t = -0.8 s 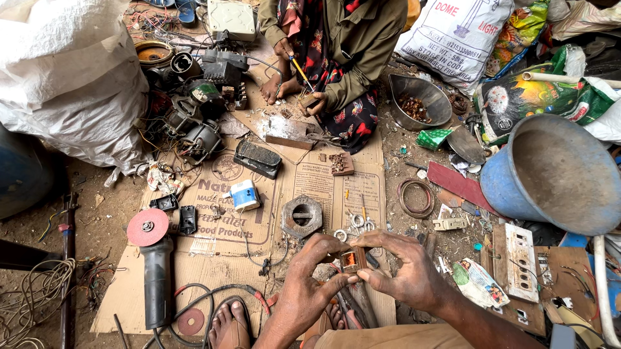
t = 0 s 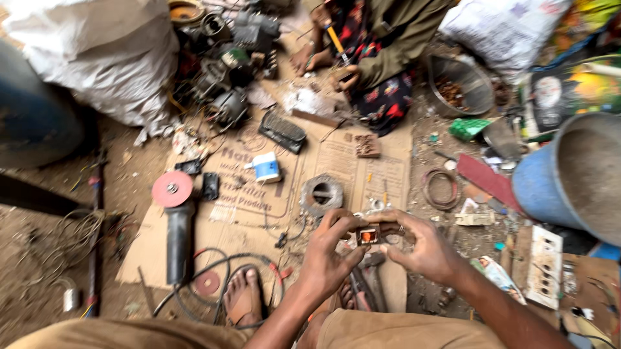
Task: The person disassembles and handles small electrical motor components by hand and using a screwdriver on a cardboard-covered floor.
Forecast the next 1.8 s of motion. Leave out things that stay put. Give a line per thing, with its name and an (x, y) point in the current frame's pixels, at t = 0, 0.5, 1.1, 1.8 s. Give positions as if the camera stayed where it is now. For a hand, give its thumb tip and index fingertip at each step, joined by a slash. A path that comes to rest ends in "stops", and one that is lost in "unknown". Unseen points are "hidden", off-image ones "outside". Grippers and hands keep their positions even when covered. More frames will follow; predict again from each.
small transformer with copper coil: (368, 236) (324, 206) (304, 189) (301, 190)
angle grinder with red disc: (178, 228) (178, 228) (168, 212) (344, 206)
left hand: (364, 252)/(362, 224) (300, 238)/(287, 214) (187, 233)/(156, 235) (325, 217)/(312, 212)
right hand: (384, 251)/(374, 220) (324, 214)/(318, 202) (309, 203)/(309, 180) (331, 217)/(324, 210)

